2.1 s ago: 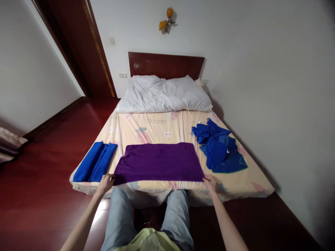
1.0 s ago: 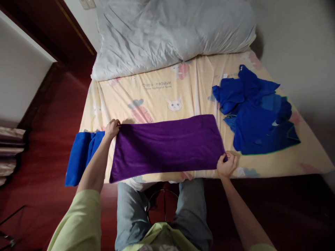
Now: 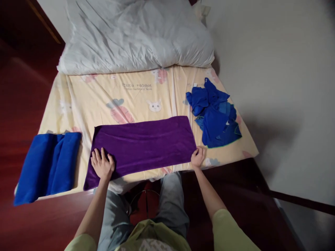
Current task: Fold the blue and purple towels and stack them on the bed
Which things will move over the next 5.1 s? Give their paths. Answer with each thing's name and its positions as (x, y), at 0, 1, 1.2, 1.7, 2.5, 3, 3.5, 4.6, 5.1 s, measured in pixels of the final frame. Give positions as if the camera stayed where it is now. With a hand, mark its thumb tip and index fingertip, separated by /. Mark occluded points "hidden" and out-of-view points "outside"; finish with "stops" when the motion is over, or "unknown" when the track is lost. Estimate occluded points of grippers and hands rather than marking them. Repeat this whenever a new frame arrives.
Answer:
purple towel: (144, 147) (138, 148) (138, 148) (136, 147) (137, 147) (137, 148) (141, 146) (150, 143) (144, 145)
left hand: (110, 156)/(102, 148) (110, 156)/(102, 146) (110, 156)/(102, 146) (110, 156)/(102, 146) (110, 155)/(102, 146) (110, 155)/(103, 146) (111, 155)/(104, 146) (109, 133)/(101, 125) (145, 187)/(151, 182)
right hand: (198, 149)/(196, 146) (141, 124)/(141, 124) (141, 121)/(141, 122) (163, 116)/(159, 117) (168, 115)/(168, 115) (179, 120)/(183, 115) (186, 146)/(191, 140) (188, 146)/(192, 138) (185, 153)/(186, 145)

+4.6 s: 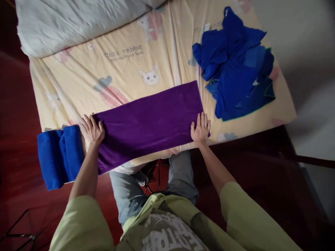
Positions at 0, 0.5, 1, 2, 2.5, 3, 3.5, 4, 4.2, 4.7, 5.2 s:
purple towel: (150, 125) (144, 129) (144, 129) (144, 129) (144, 129) (144, 129) (145, 130) (144, 131) stops
left hand: (101, 123)/(90, 116) (150, 171)/(155, 166) (156, 159)/(159, 154) (140, 167)/(142, 160) (131, 167)/(134, 160) (130, 140)/(134, 139) (137, 106)/(140, 101) (141, 99)/(142, 98) (139, 98)/(139, 95) (138, 99)/(138, 99) (133, 95)/(134, 94)
right hand: (194, 124)/(199, 113) (190, 133)/(191, 123) (177, 186)/(173, 186) (176, 185)/(171, 185) (169, 177)/(165, 177) (152, 162)/(151, 161) (154, 156)/(154, 155) (155, 157)/(152, 154) (155, 158)/(152, 154) (152, 159)/(150, 155) (155, 159)/(151, 159)

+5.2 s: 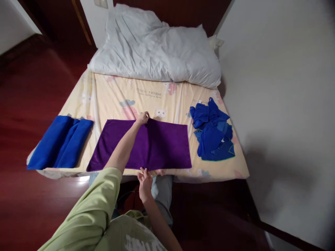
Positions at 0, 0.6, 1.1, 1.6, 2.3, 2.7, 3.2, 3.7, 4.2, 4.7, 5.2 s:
purple towel: (144, 144) (155, 144) (144, 129) (150, 161) (142, 135) (140, 103) (138, 140) (138, 142) (137, 146) (138, 143) (138, 143)
left hand: (149, 117)/(150, 117) (128, 89)/(127, 90) outside/(12, 17) (11, 111)/(31, 92) (90, 92)/(90, 88) (84, 114)/(85, 106) (109, 159)/(108, 157) unknown
right hand: (147, 168)/(142, 168) (195, 160)/(191, 167) (290, 118)/(255, 127) (284, 181)/(267, 164) (193, 109)/(197, 114) (183, 124)/(185, 126) (161, 159)/(160, 161) (162, 164)/(162, 168) (162, 163)/(163, 157) (143, 156)/(146, 146) (150, 158)/(153, 149)

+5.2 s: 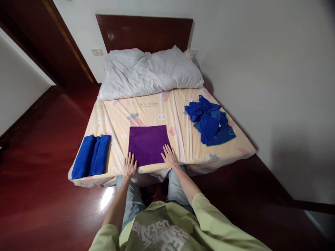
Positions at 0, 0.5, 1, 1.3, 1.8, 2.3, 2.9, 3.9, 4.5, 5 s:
left hand: (137, 161)/(134, 154) (130, 172)/(134, 164) (130, 165)/(135, 160) (127, 169)/(134, 162) (127, 174)/(134, 165) (129, 168)/(131, 163) (128, 160)/(129, 160) (129, 159)/(128, 159) (129, 158)/(127, 159) (133, 160)/(135, 156)
right hand: (162, 154)/(163, 146) (174, 164)/(170, 158) (170, 161)/(165, 156) (172, 160)/(167, 156) (174, 166)/(168, 162) (173, 159)/(171, 158) (172, 152)/(171, 151) (172, 152)/(171, 152) (171, 152)/(172, 153) (172, 154)/(171, 150)

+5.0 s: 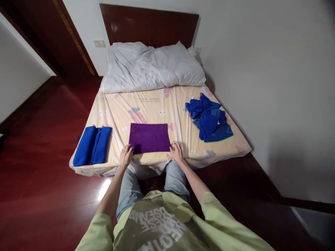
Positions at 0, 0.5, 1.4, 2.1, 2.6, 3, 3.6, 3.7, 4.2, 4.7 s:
purple towel: (149, 138) (149, 138) (149, 145) (150, 142) stops
left hand: (133, 151)/(135, 147) (143, 155)/(144, 149) (128, 165)/(134, 155) (130, 155)/(130, 153) (129, 150)/(128, 152) (128, 149)/(127, 150) (129, 149)/(128, 149) (130, 149)/(128, 148) (131, 155)/(134, 147) (129, 154)/(135, 147)
right hand: (171, 147)/(170, 143) (163, 154)/(160, 147) (171, 159)/(165, 153) (170, 151)/(169, 148) (169, 145)/(169, 145) (169, 144)/(169, 144) (169, 144)/(169, 144) (169, 144)/(170, 142) (171, 151)/(166, 145) (171, 149)/(165, 144)

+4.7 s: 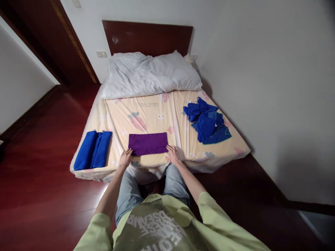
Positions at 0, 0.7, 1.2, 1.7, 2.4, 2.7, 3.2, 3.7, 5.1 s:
purple towel: (148, 144) (148, 149) (148, 150) (148, 150) (149, 155) (149, 153) (148, 150) (147, 149) (115, 152)
left hand: (128, 157)/(134, 150) (128, 159)/(128, 157) (128, 155)/(127, 155) (130, 156)/(129, 150) (128, 165)/(134, 157) (129, 162)/(131, 156) (129, 150)/(127, 149) (134, 153)/(134, 150) (117, 176)/(121, 168)
right hand: (169, 152)/(164, 147) (170, 153)/(169, 151) (168, 150)/(168, 150) (169, 149)/(168, 145) (169, 159)/(163, 153) (168, 155)/(164, 149) (165, 146)/(166, 144) (164, 146)/(164, 143) (116, 134)/(114, 137)

